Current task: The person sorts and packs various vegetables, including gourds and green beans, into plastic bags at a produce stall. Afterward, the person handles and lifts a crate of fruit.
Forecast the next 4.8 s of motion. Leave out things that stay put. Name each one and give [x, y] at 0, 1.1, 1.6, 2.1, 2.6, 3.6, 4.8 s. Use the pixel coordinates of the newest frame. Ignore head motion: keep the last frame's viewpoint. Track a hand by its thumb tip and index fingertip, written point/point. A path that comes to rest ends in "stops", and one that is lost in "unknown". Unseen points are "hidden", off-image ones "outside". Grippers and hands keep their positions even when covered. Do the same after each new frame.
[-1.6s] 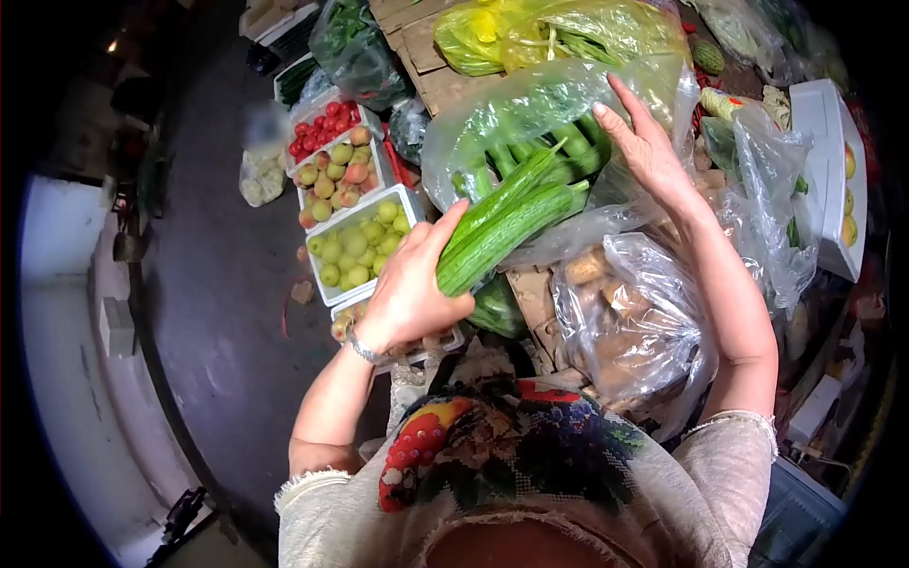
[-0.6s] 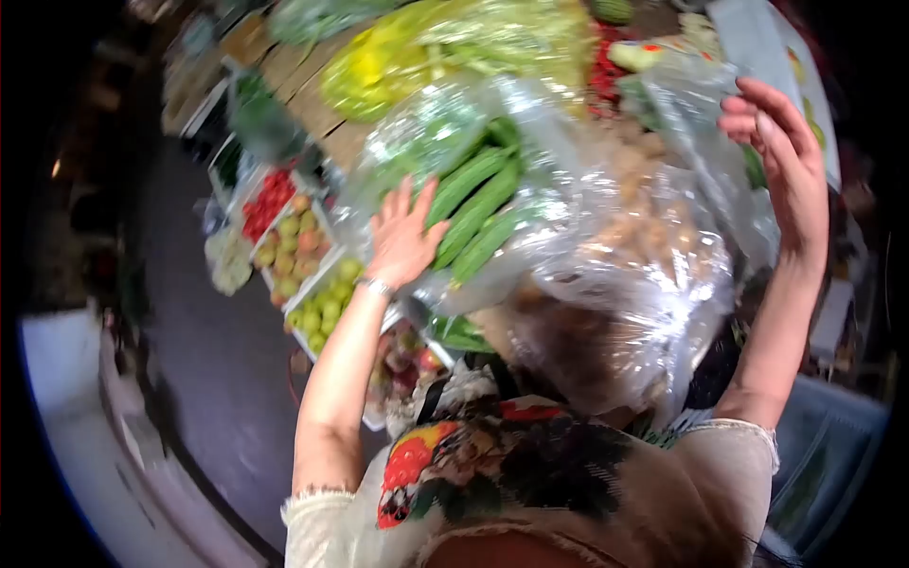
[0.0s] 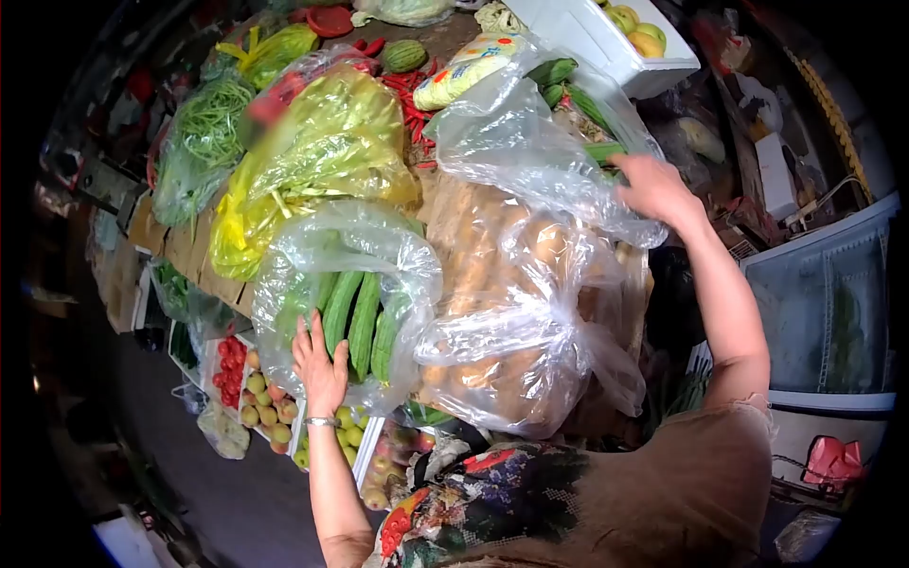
curved green gourd: hidden hidden hidden [636, 26] [322, 318] [319, 477] [321, 280]
straight green gourd: [589, 109] [586, 96] [571, 108] [693, 87] [317, 383] [280, 490] [286, 287]
right hand: [618, 193]/[615, 163] [597, 128]/[604, 114] [585, 143]/[594, 98] [653, 108]/[658, 36] [327, 401]/[287, 337] [329, 349]/[336, 328] [272, 247]/[263, 222]

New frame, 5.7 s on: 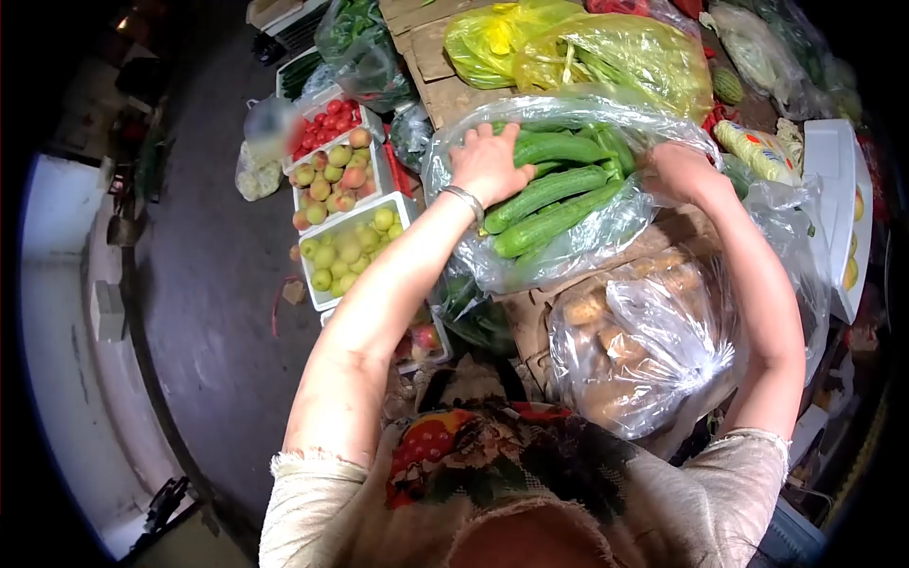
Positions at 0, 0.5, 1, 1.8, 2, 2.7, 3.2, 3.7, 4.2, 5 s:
curved green gourd: [557, 148] [522, 150] stops
bunch of green gourds: hidden hidden hidden [782, 338] [779, 339] [769, 340] [770, 343] [832, 321] [879, 366] [536, 232]
left hand: [531, 169]/[509, 122] [453, 186]/[456, 151] [480, 193]/[464, 178] [512, 250]/[519, 210] [526, 279]/[537, 242] [531, 305]/[539, 279] [533, 306]/[542, 281] [534, 296]/[544, 272] [576, 313]/[588, 261] [508, 302]/[486, 210]
right hand: [654, 185]/[646, 171] [618, 228]/[606, 194] [674, 307]/[672, 255] [766, 374]/[769, 354] [788, 338]/[791, 318] [757, 318]/[753, 299] [764, 322]/[764, 302] [819, 327]/[828, 316] unknown

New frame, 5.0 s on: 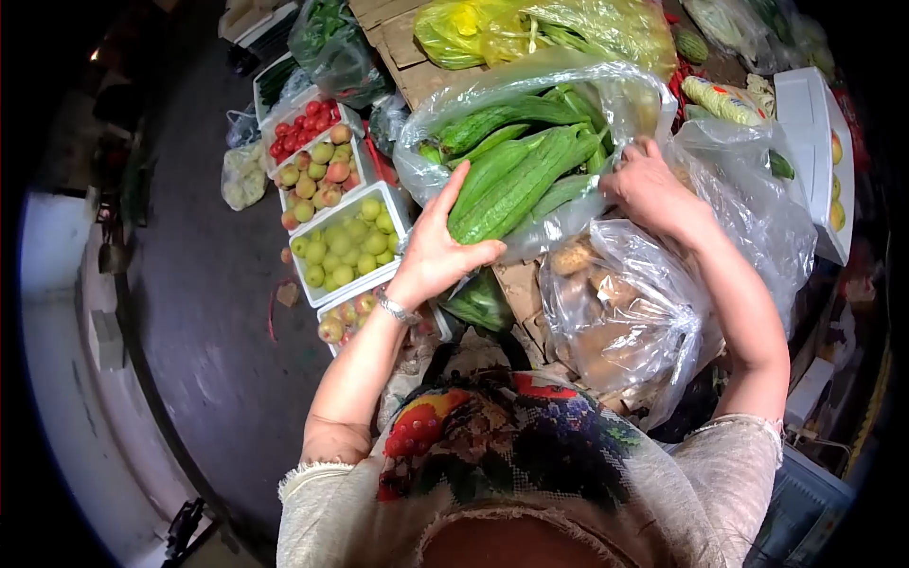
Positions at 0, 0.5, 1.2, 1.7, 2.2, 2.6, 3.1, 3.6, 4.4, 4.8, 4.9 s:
bunch of green gourds: [514, 182] [561, 168] [572, 190] stops
long pale green gourd: hidden hidden hidden hidden hidden hidden hidden [789, 175] [509, 188] [522, 174] [537, 187]
short dark green gourd: hidden hidden hidden hidden hidden hidden [775, 210] [812, 220] [576, 169] [501, 218] [506, 219]
left hand: [494, 248]/[464, 165] [551, 217]/[552, 139] [542, 203]/[550, 176] [484, 239]/[491, 224] [496, 242]/[497, 229] [497, 243]/[499, 230] [497, 245]/[502, 229] [491, 250]/[498, 235] [523, 265]/[506, 196] [528, 259]/[522, 224] [519, 264]/[518, 231]
right hand: [621, 198]/[612, 189] [642, 247]/[650, 238] [736, 204]/[732, 166] [747, 182]/[744, 174] [758, 173]/[768, 141] [749, 169]/[759, 142] [748, 175]/[750, 156] [814, 258]/[830, 240] [562, 243]/[569, 192] [534, 304]/[540, 237] [566, 298]/[557, 251]

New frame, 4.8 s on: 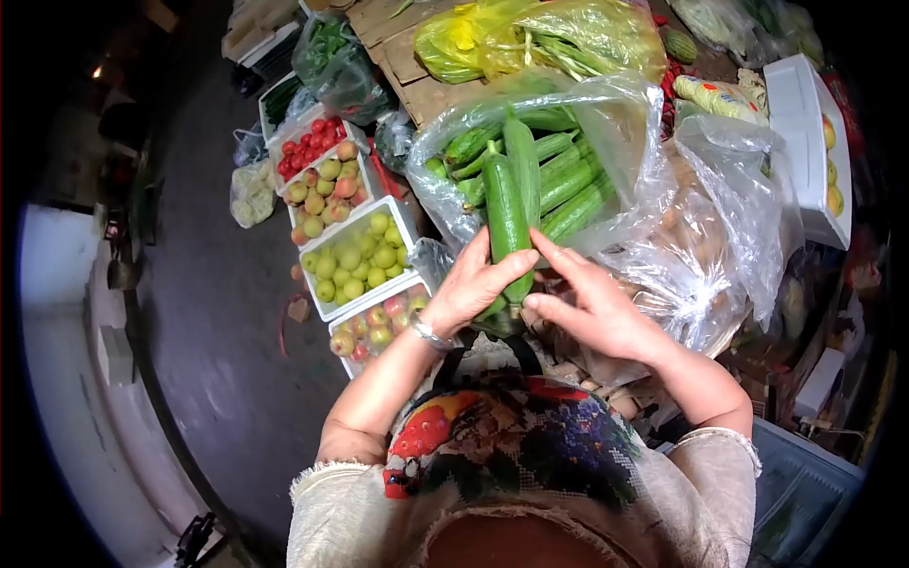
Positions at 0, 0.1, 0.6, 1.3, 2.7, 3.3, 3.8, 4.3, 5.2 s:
crumpled clear plastic bag: [739, 199] [739, 199] [739, 199] [739, 199] [739, 199] [716, 171] [742, 192] [726, 235] [804, 228]
long pale green gourd: [523, 177] [536, 191] [538, 146] stops
short dark green gourd: [506, 220] [510, 222] [553, 161] [564, 162] [564, 162] [564, 162] [564, 162] [564, 162] hidden
curved bumpy green gourd: hidden hidden hidden hidden hidden [731, 147] [769, 163] [772, 145] [777, 102]
long straight green gourd: hidden hidden hidden hidden hidden [724, 157] [761, 177] [781, 173] [825, 165]
left hand: [532, 255]/[525, 225] [524, 261]/[522, 232] [546, 194]/[531, 156] [549, 191]/[554, 152] unknown
right hand: [540, 297]/[543, 234] [569, 290]/[559, 247] [631, 300]/[618, 267] [788, 193]/[782, 184] [736, 141]/[750, 133] [727, 173]/[742, 145] [767, 197]/[784, 171] [744, 257]/[758, 238] [806, 274]/[804, 235]

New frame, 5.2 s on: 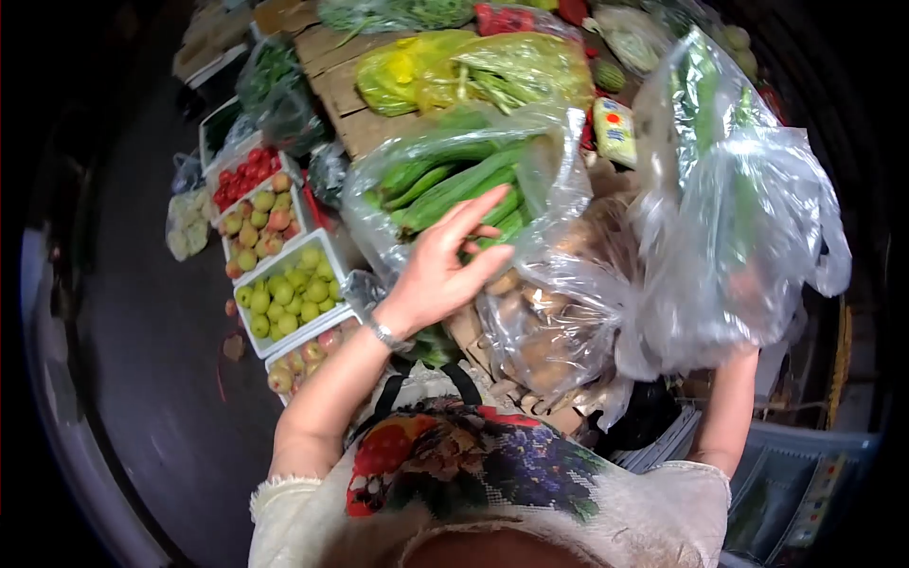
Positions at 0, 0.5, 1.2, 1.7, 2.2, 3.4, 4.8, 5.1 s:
large clear plastic bag of stacked gourds: [462, 185] [462, 185] [462, 185] [462, 185] [462, 185] [462, 185] [486, 187] [483, 186]
crumpled clear plastic bag: [724, 227] [451, 272] [219, 410] [273, 436] stops
curved bumpy green gourd: [696, 121] [283, 244] [201, 432] [198, 388] [225, 296] [488, 158] [474, 166] [479, 148]
long straight green gourd: [744, 170] [376, 212] [238, 389] [250, 367] [326, 286] [515, 205] stops
left hand: [501, 256]/[501, 188] [290, 320]/[296, 312] [219, 474]/[217, 464] [244, 382]/[249, 356] [273, 308]/[268, 282] [491, 181]/[483, 138] [478, 189]/[459, 159] [466, 183]/[464, 145]
right hand: [730, 267]/[726, 235] [451, 297]/[434, 256] [255, 405]/[266, 392] [269, 383]/[266, 372] [320, 307]/[317, 289] [507, 213]/[525, 194] [628, 124]/[619, 117] [614, 121]/[605, 116]

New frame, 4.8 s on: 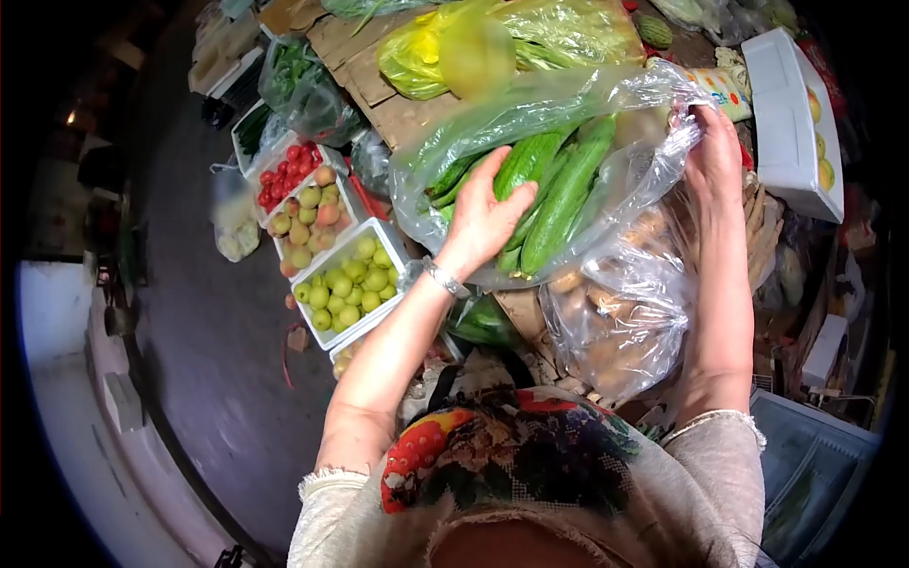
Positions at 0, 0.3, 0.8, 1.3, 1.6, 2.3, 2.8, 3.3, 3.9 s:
large clear plastic bag of stacked gourds: [540, 170] [536, 170] [543, 176] [536, 180] [539, 178] [534, 175] [534, 174] [517, 176] [489, 181]
curved bumpy green gourd: [523, 168] [526, 142] [525, 138] [519, 139] [522, 135] [517, 146] [517, 146] hidden hidden
long straight green gourd: [568, 196] [568, 196] [568, 196] [568, 196] [568, 196] [561, 164] [548, 146] [544, 146] [474, 170]
left hand: [531, 186]/[505, 150] [516, 178]/[509, 133] [517, 167]/[493, 126] [509, 172]/[499, 135] [504, 172]/[498, 132] [550, 220]/[558, 177] [553, 193]/[558, 150] [562, 180]/[571, 127] [556, 170]/[560, 132]
right hand: [694, 97]/[682, 88] [679, 96]/[667, 89] [678, 118]/[664, 108] [674, 117]/[658, 108] [681, 111]/[664, 104] [686, 115]/[668, 108] [658, 120]/[657, 96] [631, 106]/[623, 100] [568, 176]/[559, 146]

